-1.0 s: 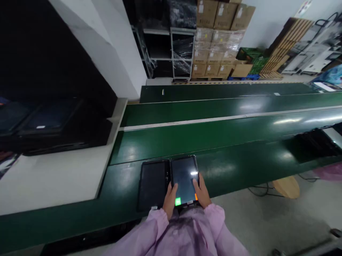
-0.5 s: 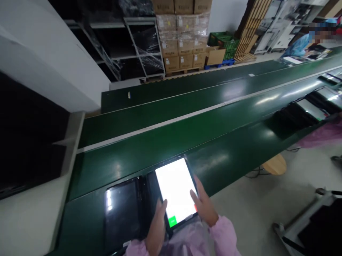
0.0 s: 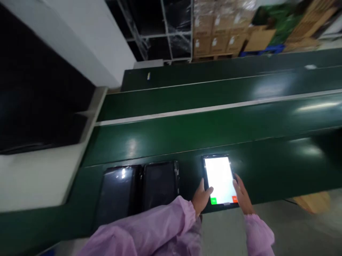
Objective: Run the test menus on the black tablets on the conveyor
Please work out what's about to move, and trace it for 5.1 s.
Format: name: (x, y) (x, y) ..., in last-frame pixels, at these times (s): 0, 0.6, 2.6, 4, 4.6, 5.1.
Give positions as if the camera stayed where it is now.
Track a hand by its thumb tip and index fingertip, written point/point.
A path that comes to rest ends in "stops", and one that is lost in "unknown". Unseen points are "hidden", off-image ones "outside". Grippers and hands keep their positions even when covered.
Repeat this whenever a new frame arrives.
left hand: (211, 189)/(203, 180) (139, 171)/(140, 166) (100, 200)/(104, 188) (95, 217)/(96, 202) (95, 227)/(89, 216) (116, 229)/(114, 217)
right hand: (232, 183)/(234, 176) (168, 173)/(175, 167) (166, 183)/(180, 164) (164, 201)/(180, 180) (161, 207)/(161, 193) (160, 214)/(158, 206)

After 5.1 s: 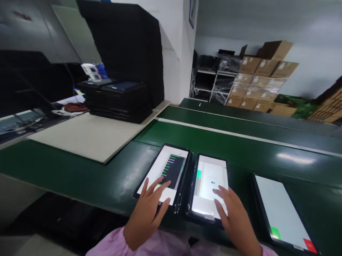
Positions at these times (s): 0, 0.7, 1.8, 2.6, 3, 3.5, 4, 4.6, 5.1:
left hand: (165, 198)/(170, 183) (158, 195)/(165, 183) (153, 186)/(158, 174) (172, 222)/(176, 229) unknown
right hand: (218, 203)/(215, 192) (217, 199)/(215, 190) (224, 202)/(222, 191) (205, 198)/(198, 190) (214, 196)/(207, 187) (225, 199)/(219, 191) (234, 195)/(232, 193) (232, 185)/(228, 179) (232, 185)/(227, 179)

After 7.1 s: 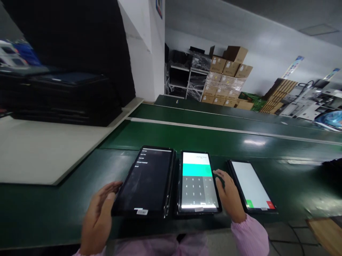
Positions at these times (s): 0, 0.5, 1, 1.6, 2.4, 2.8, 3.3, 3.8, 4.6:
left hand: (113, 194)/(116, 184) (114, 204)/(119, 185) (110, 200)/(120, 185) (141, 150)/(147, 142) (140, 156)/(144, 145) (132, 166)/(139, 154) (133, 166)/(141, 153) (139, 165)/(141, 153) (145, 152)/(148, 144)
right hand: (217, 179)/(215, 172) (210, 178)/(206, 170) (214, 163)/(213, 155) (207, 160)/(207, 150) (211, 158)/(209, 151) (213, 164)/(210, 153) (209, 159)/(211, 153) (211, 158)/(210, 152) (207, 156)/(208, 151)

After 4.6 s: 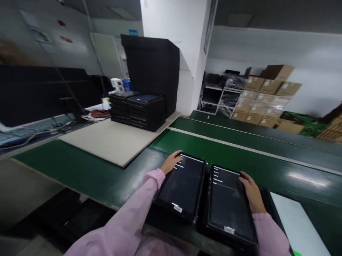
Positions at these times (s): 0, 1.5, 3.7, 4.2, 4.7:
black tablet with blue wallpaper: (182, 185) (182, 185) (317, 251) (318, 241) (315, 240)
right hand: (240, 175)/(240, 171) (240, 181)/(246, 170) outside outside outside

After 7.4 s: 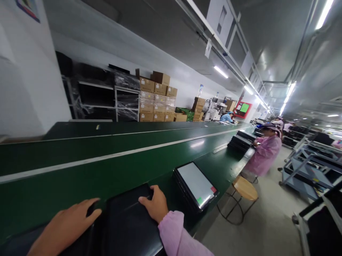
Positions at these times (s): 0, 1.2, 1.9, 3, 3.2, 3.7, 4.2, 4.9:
left hand: (98, 208)/(99, 202) outside outside outside outside outside outside outside

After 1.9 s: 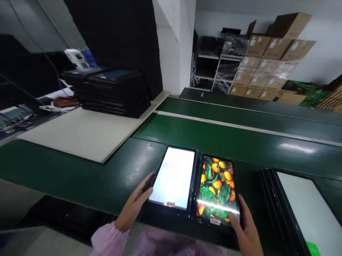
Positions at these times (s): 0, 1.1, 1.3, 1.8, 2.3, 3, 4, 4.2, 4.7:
left hand: (152, 184)/(153, 172) (160, 182)/(155, 170) (160, 182)/(155, 170) (152, 186)/(148, 171) (178, 212)/(184, 195) (175, 202)/(180, 192) (160, 199)/(163, 191) (158, 198)/(160, 191) (168, 181)/(172, 173)
right hand: (231, 209)/(238, 195) (225, 200)/(239, 191) (224, 200)/(238, 190) (235, 203)/(241, 191) (225, 203)/(224, 191) (233, 209)/(230, 198) (229, 209)/(228, 197) (230, 208)/(228, 197) (240, 197)/(238, 191)

